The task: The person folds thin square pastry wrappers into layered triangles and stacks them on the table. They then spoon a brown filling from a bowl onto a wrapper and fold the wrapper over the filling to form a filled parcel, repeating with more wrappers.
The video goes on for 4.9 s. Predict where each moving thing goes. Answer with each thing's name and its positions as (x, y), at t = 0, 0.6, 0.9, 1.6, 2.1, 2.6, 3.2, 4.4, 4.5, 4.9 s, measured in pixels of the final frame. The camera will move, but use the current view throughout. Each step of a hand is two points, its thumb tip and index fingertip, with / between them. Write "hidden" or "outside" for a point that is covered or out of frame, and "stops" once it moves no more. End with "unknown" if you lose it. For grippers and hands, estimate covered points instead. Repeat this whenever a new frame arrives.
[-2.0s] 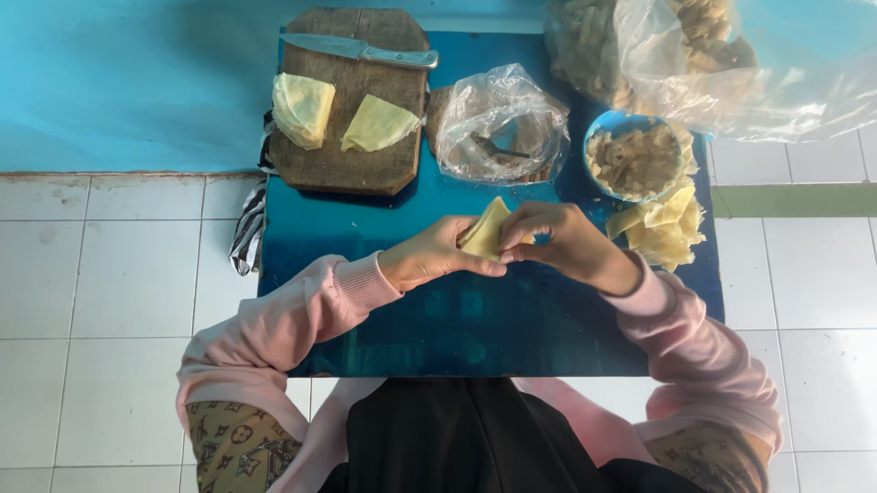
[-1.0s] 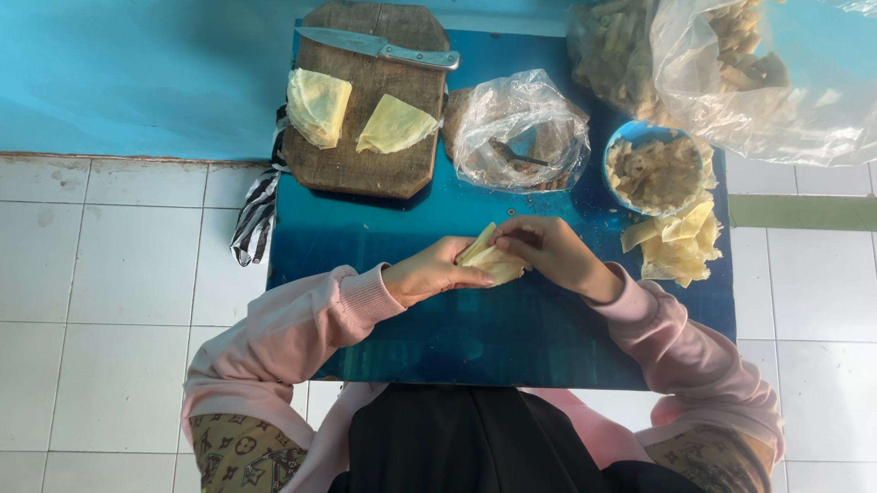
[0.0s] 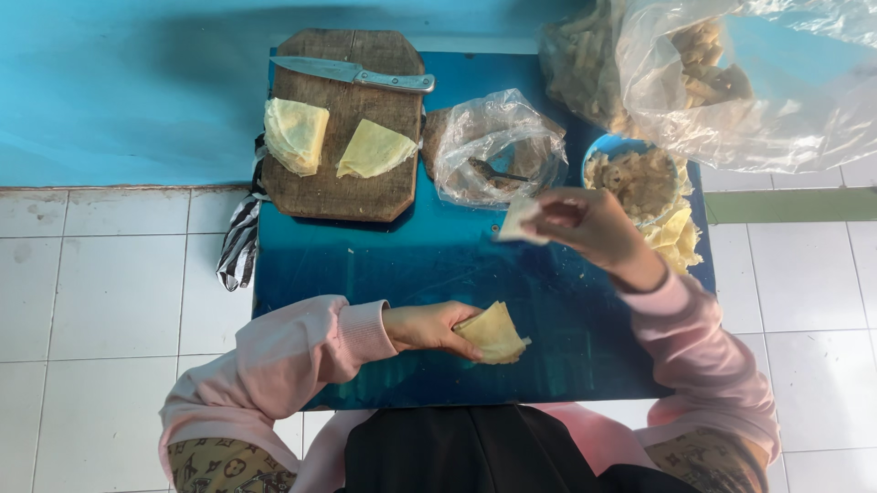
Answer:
stack of yellow pastry wrappers: (493, 336) (490, 335) (489, 333) (468, 268) (455, 274) (456, 278) (453, 277) (473, 309) (474, 309) (475, 317)
single thin pastry wrapper: (522, 222) (497, 239) stops
single thin pastry wrapper: hidden hidden hidden hidden hidden hidden hidden (505, 264) (513, 239) (491, 241)
left hand: (479, 359)/(497, 342) (477, 358)/(494, 342) (476, 355)/(492, 339) (447, 262)/(473, 261) (461, 314)/(475, 274) (459, 316)/(474, 277) (455, 317)/(476, 272) (469, 337)/(487, 312) (468, 337)/(487, 313) (468, 345)/(485, 324)
right hand: (536, 226)/(534, 214) (501, 265)/(488, 243) (485, 266)/(488, 248) (512, 264)/(512, 248) (476, 302)/(470, 290) (480, 298)/(470, 288) (480, 288)/(471, 279) (518, 249)/(508, 241) (532, 225)/(525, 215) (499, 264)/(482, 242)

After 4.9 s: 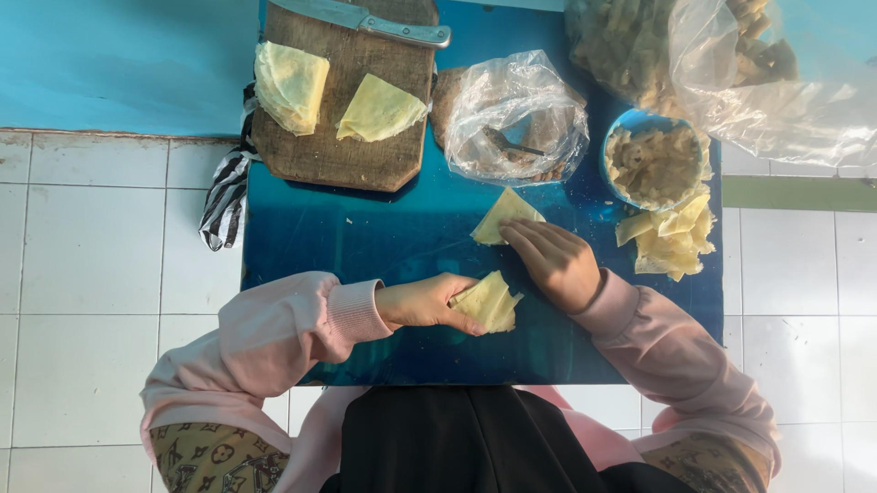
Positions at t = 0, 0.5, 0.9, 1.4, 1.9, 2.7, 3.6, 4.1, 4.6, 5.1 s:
stack of yellow pastry wrappers: (488, 304) (488, 301) (488, 280) (472, 265) (467, 269) (494, 307) (485, 261) (474, 271) (470, 282) (483, 280)
single thin pastry wrapper: hidden hidden hidden hidden (473, 260) (507, 236) (511, 243) stops
left hand: (480, 334)/(496, 310) (481, 331)/(496, 309) (477, 311)/(499, 283) (456, 239)/(485, 254) (458, 243)/(484, 259) (494, 304)/(507, 308) (456, 236)/(499, 244) (444, 238)/(497, 258) (459, 287)/(487, 278) (465, 268)/(492, 271)
right hand: (522, 251)/(506, 226) (518, 266)/(503, 236) (520, 273)/(502, 246) (487, 307)/(485, 287) (491, 272)/(492, 265) (531, 256)/(524, 242) (502, 292)/(502, 267) (480, 306)/(485, 287) (483, 297)/(486, 284) (493, 288)/(490, 268)

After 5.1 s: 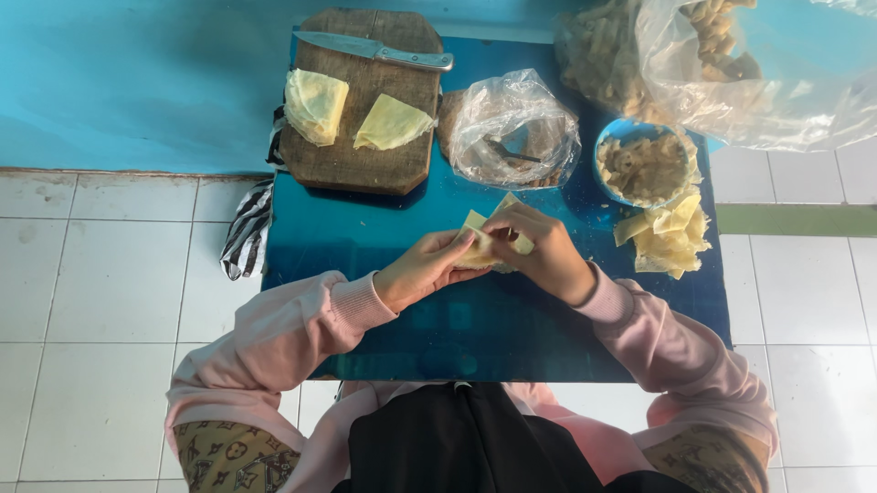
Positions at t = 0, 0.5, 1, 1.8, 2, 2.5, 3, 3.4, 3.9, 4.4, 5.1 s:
stack of yellow pastry wrappers: (482, 245) (512, 307) (516, 321) (494, 262) (490, 253) (492, 263) (495, 273) (507, 296) (511, 323) (506, 290) (487, 254)
single thin pastry wrapper: (493, 241) (527, 215) (511, 246) (512, 240) stops
single thin pastry wrapper: hidden hidden hidden hidden hidden hidden (499, 263) (531, 228) (507, 254) stops
left hand: (467, 234)/(491, 243) (497, 303)/(513, 310) (500, 310)/(516, 320) (459, 233)/(504, 245) (457, 226)/(501, 242) (494, 292)/(507, 276) (486, 275)/(506, 273) (494, 297)/(511, 296) (499, 322)/(514, 329) (487, 286)/(506, 288) (470, 241)/(499, 253)
right hand: (491, 249)/(489, 232) (543, 205)/(545, 193) (526, 267)/(516, 249) (523, 290)/(511, 254) (552, 230)/(551, 218) (507, 283)/(499, 271) (511, 263)/(508, 252) (554, 221)/(550, 212) (514, 265)/(506, 249) (516, 284)/(510, 264) (500, 280)/(495, 262)

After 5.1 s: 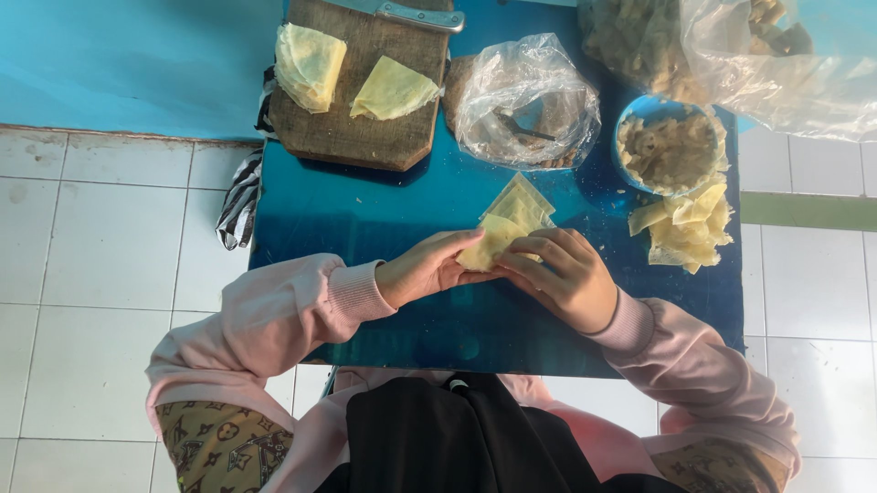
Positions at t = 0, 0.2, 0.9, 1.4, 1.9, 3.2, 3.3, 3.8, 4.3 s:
stack of yellow pastry wrappers: (493, 245) (494, 247) (496, 256) (510, 308) (507, 292) (471, 197) (475, 200) stops
single thin pastry wrapper: hidden hidden (503, 250) (553, 207) (545, 213) (513, 277) stops
left hand: (474, 229)/(506, 243) (482, 240)/(509, 249) (492, 263)/(511, 255) (500, 319)/(520, 313) (493, 305)/(520, 296) (459, 198)/(482, 184) (460, 203)/(485, 187) (464, 206)/(488, 193) (463, 210)/(485, 200)
right hand: (506, 276)/(502, 256) (509, 279)/(503, 262) (511, 266)/(509, 250) (578, 202)/(574, 194) (570, 213)/(567, 201) (544, 270)/(540, 258) (549, 255)/(551, 246) (548, 262)/(553, 253) (547, 269)/(559, 263)

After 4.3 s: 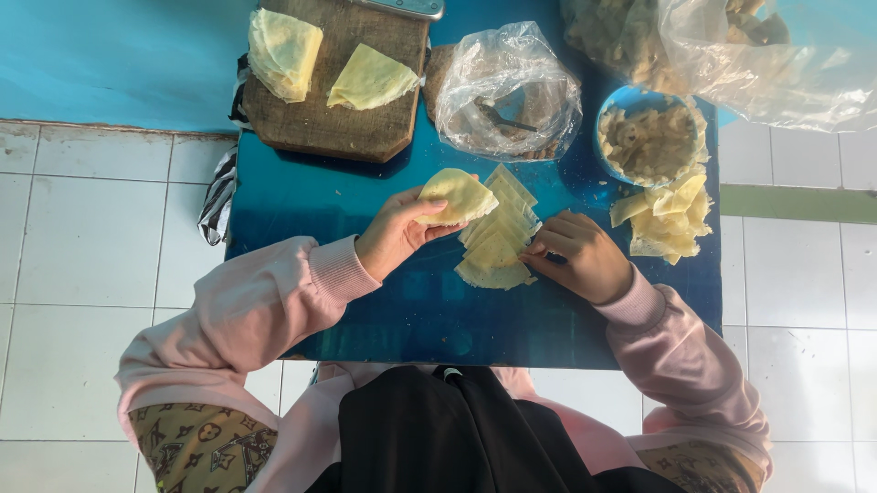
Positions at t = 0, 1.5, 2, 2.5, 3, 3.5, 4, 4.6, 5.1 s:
stack of yellow pastry wrappers: (456, 197) (365, 97) stops
left hand: (438, 200)/(462, 191) (514, 263)/(530, 243) (508, 272)/(506, 251) (512, 279)/(507, 259) (510, 282)/(506, 264) (504, 286)/(499, 266) (502, 288)/(499, 265) (496, 296)/(494, 273) (493, 297)/(491, 274)
right hand: (524, 260)/(536, 254) (685, 140)/(676, 103) (698, 146)/(668, 127) (694, 130)/(677, 97) (694, 140)/(674, 125) (710, 145)/(677, 126) (707, 151)/(687, 141) (703, 154)/(681, 145) (723, 161)/(695, 158)

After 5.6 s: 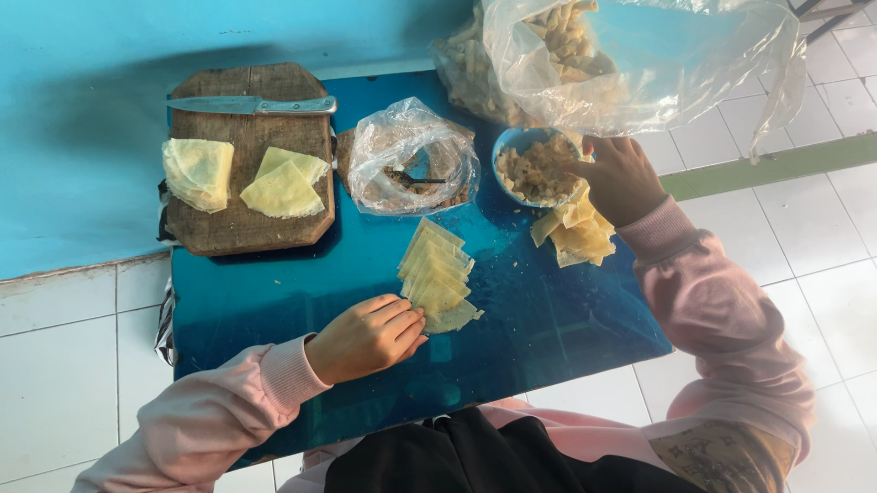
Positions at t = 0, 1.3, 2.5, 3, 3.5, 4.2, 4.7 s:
left hand: (421, 341)/(416, 320) (404, 335)/(411, 316) (402, 321)/(409, 301) stops
right hand: (595, 172)/(563, 168) (463, 282)/(415, 285) (461, 255)/(421, 249) (452, 260)/(410, 266) (442, 239)/(398, 237) (446, 219)/(400, 212) (465, 220)/(437, 206)

